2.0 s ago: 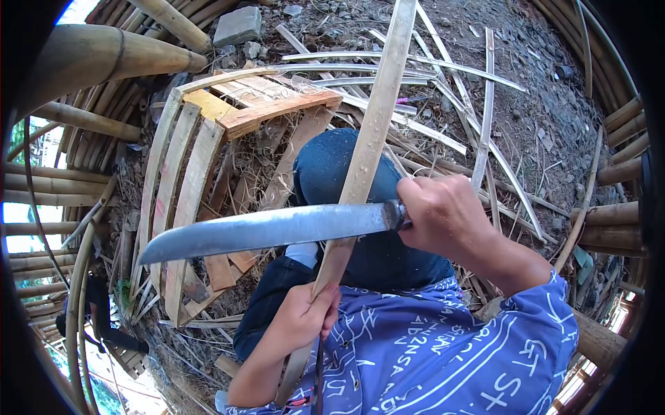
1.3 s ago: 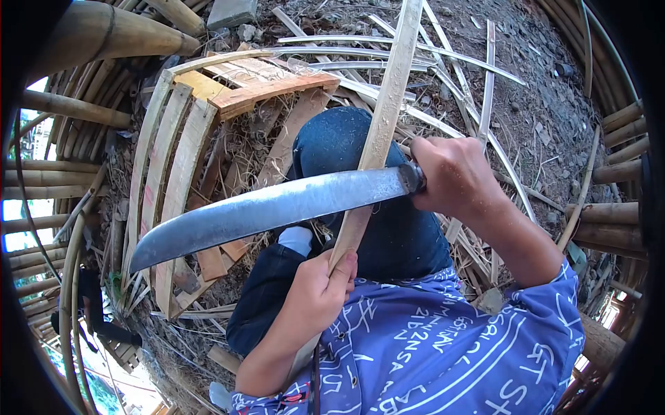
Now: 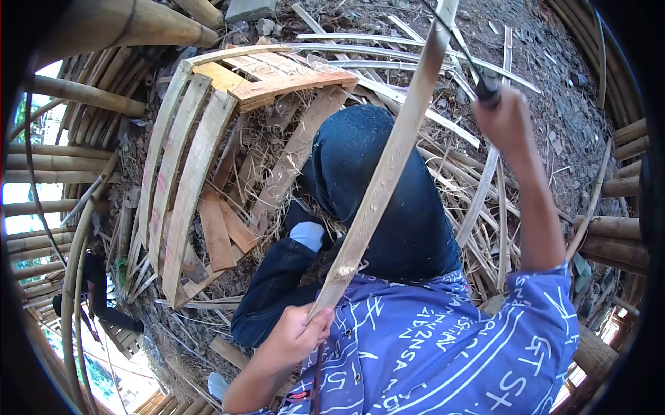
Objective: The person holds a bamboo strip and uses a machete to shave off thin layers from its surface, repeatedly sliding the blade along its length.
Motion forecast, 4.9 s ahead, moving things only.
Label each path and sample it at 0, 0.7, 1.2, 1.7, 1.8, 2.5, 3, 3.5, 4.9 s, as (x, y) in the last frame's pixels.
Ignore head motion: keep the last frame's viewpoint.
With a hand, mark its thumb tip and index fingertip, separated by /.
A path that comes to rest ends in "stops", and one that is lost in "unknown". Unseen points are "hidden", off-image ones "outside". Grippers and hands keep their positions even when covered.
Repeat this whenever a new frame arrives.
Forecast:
long flat bamboo strip: (395, 156) (413, 106) (402, 130) (424, 90) (418, 97) (393, 128) (361, 156) (408, 125) (370, 111)
steel machete with dark handle: (453, 36) (307, 197) (403, 28) (310, 150) (324, 117) (386, 28) (459, 46) (317, 177) (313, 138)
left hand: (329, 308)/(325, 328) (363, 238)/(354, 260) (349, 262)/(347, 283) (359, 220)/(347, 233) (359, 220)/(348, 233) (343, 250)/(337, 259) (307, 299)/(314, 322) (361, 259)/(356, 296) (332, 247)/(327, 289)
right hand: (478, 95)/(484, 99) (437, 186)/(448, 167) (481, 87)/(486, 90) (442, 166)/(454, 158) (448, 153)/(461, 144) (476, 86)/(485, 93) (476, 77)/(481, 83) (440, 185)/(452, 171) (428, 159)/(441, 146)

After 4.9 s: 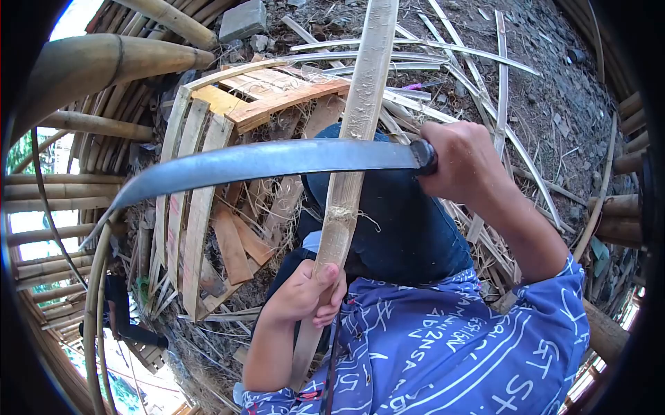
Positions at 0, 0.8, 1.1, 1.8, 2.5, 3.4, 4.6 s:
long flat bamboo strip: (359, 122) (334, 144) (321, 157) (298, 173) (335, 144) (295, 152) (388, 112)
steel machete with dark handle: (306, 156) (306, 78) (311, 41) (424, 7) (453, 39) outside (318, 94)
left hand: (333, 260)/(332, 299) (327, 268)/(329, 307) (312, 288)/(316, 321) (294, 324)/(299, 347) (303, 321)/(304, 342) (281, 324)/(286, 344) (351, 257)/(344, 292)
right hand: (424, 163)/(435, 149) (433, 82)/(437, 78) (426, 53)/(431, 54) (455, 31)/(463, 33) (429, 84)/(434, 96) outside (427, 178)/(435, 165)

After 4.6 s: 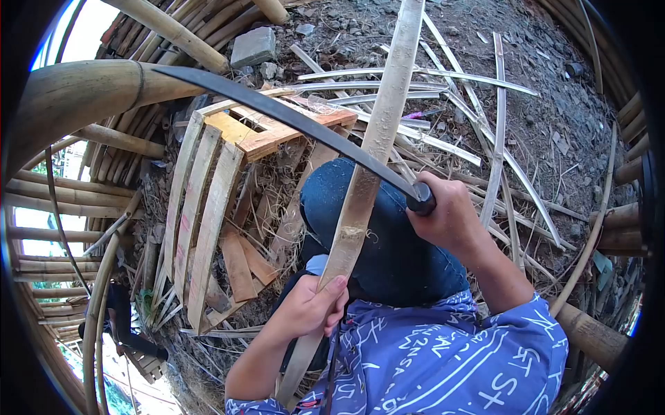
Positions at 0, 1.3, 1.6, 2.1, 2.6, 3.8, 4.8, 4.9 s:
long flat bamboo strip: (377, 145) (362, 176) (343, 177) (337, 183) (295, 197) (306, 191) (336, 201) (334, 202)
steel machete with dark handle: (317, 130) (342, 52) (388, 51) (303, 117) (286, 113) (434, 78) (348, 86) (350, 79)
left hand: (343, 272)/(337, 304) (336, 311)/(333, 335) (313, 315)/(314, 341) (325, 317)/(321, 338) (300, 334)/(299, 352) (282, 348)/(286, 359) (280, 361)/(277, 371) (280, 361)/(277, 371)
right hand: (413, 203)/(420, 192) (429, 93)/(431, 86) (422, 89)/(424, 90) (406, 135)/(411, 126) (381, 112)/(384, 104) (450, 145)/(452, 145) (445, 112)/(449, 105) (449, 106)/(453, 100)

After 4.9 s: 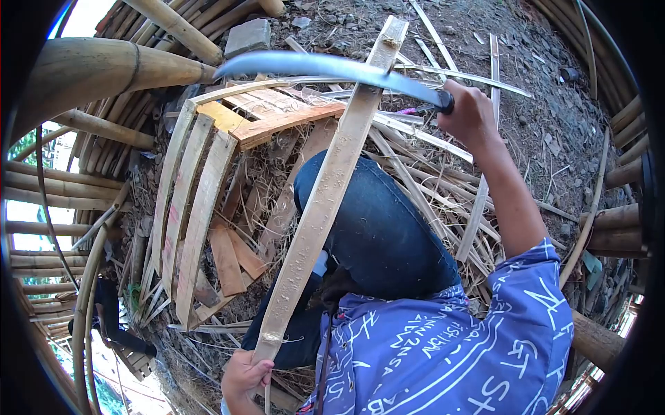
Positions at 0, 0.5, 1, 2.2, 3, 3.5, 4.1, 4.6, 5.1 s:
long flat bamboo strip: (327, 194) (325, 193) (268, 196) (378, 126) (378, 140) (363, 173) (347, 172) (325, 182) (342, 152)
steel machete with dark handle: (348, 71) (362, 56) (496, 52) (321, 115) (300, 175) (307, 141) (405, 41) (458, 57) (270, 201)
left hand: (272, 357)/(268, 368) (268, 359)/(264, 369) (248, 375)/(249, 384) (321, 279)/(308, 246) (338, 265)/(326, 243) (335, 270)/(324, 241) (307, 313)/(295, 291) (283, 326)/(277, 311) (313, 278)/(303, 256)
right hand: (446, 101)/(450, 95) (457, 87)/(459, 80) (498, 112)/(502, 117) (426, 189)/(428, 175) (415, 191)/(424, 173) (422, 156)/(429, 141) (450, 75)/(453, 74) (453, 118)/(453, 120) (400, 213)/(401, 193)

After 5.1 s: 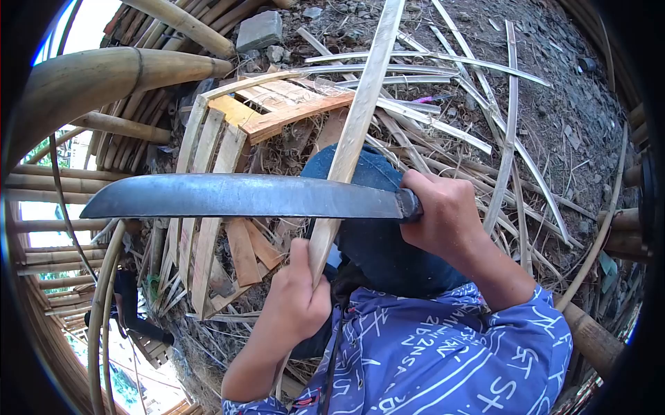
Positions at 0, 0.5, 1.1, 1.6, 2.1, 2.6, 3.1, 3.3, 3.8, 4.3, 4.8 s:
long flat bamboo strip: (349, 145) (368, 139) (363, 160) (349, 129) (371, 145) (361, 166) (346, 174) (345, 174) (337, 172) (347, 181) (311, 180)
steel machete with dark handle: (275, 196) (291, 185) (433, 35) (293, 136) (307, 103) (310, 80) (285, 125) (287, 128) (458, 34) (297, 155) (424, 59)
left hand: (319, 274)/(309, 251) (337, 253)/(321, 233) (333, 285)/(318, 269) (322, 261)/(315, 238) (339, 270)/(331, 246) (325, 288)/(325, 274) (317, 322)/(315, 308) (318, 325)/(315, 312) (303, 334)/(298, 327) (305, 332)/(295, 316) (290, 348)/(282, 337)
right hand: (410, 209)/(410, 188) (420, 193)/(424, 173) (465, 78)/(465, 78) (419, 184)/(420, 170) (431, 145)/(439, 132) (435, 105)/(440, 101) (418, 116)/(425, 99) (418, 108)/(425, 95) (477, 99)/(471, 93) (419, 142)/(428, 126) (447, 62)/(450, 63)

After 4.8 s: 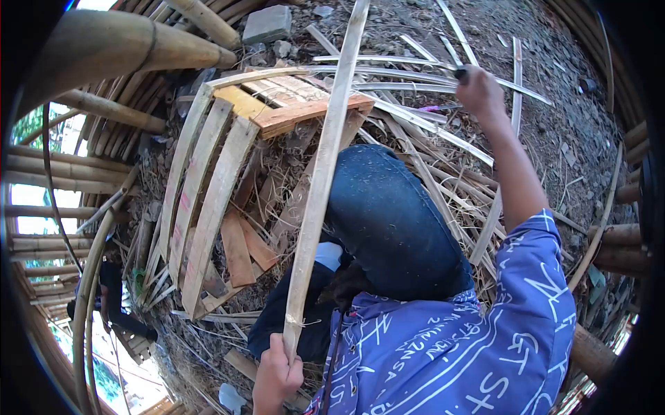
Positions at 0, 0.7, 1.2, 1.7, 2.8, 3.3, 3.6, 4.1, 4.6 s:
long flat bamboo strip: (321, 182) (383, 178) (374, 181) (387, 173) (410, 182) (417, 161) (402, 190) (400, 188) (392, 192)
steel machete with dark handle: (442, 70) (508, 96) (328, 122) (438, 35) (511, 71) (319, 141) (340, 120) (437, 65) (330, 115)
left hand: (294, 354)/(285, 343) (315, 344)/(304, 338) (315, 339)/(306, 338) (315, 344)/(297, 331) (310, 319)/(293, 327) (363, 245)/(355, 251) (369, 232)/(364, 237) (366, 229)/(361, 237) (368, 228)/(357, 240)
right hand: (465, 75)/(466, 76) (478, 131)/(483, 131) (453, 173)/(462, 158) (479, 92)/(480, 92) (478, 147)/(487, 147) (445, 209)/(447, 193) (452, 192)/(456, 178) (466, 147)/(464, 143) (448, 168)/(452, 164)

